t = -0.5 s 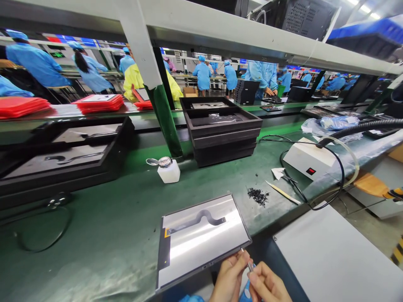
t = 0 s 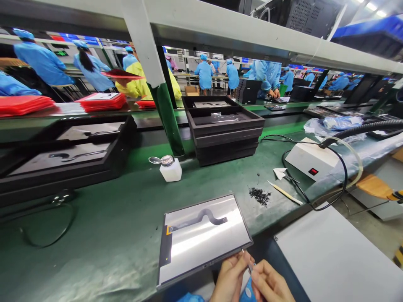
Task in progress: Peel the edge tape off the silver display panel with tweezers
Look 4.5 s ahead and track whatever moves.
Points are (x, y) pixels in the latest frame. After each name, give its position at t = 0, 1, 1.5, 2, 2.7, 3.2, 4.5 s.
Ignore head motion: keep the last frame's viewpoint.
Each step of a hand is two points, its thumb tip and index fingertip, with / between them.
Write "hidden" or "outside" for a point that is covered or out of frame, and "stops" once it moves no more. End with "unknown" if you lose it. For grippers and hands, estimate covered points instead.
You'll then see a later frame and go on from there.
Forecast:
metal tweezers: (250, 264) (249, 266) (251, 269) (267, 270) (244, 198) (249, 200) (210, 198)
left hand: (247, 252)/(249, 262) (247, 255)/(249, 259) (244, 256)/(249, 257) (258, 261)/(260, 267) (251, 198)/(243, 196) (251, 198)/(247, 198) (222, 199)/(224, 199)
right hand: (254, 270)/(255, 283) (255, 268)/(256, 284) (256, 265)/(257, 283) (282, 263)/(275, 272) (275, 186)/(272, 189) (269, 204)/(261, 207) (277, 196)/(268, 198)

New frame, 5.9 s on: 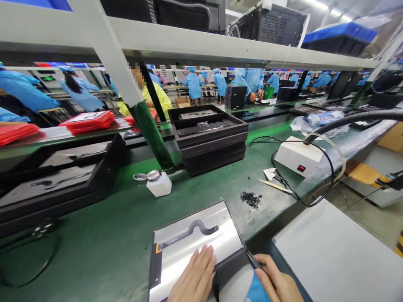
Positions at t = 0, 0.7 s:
left hand: (207, 272)/(218, 260) (219, 267)/(226, 255)
right hand: (260, 270)/(253, 265) (253, 263)/(250, 266)

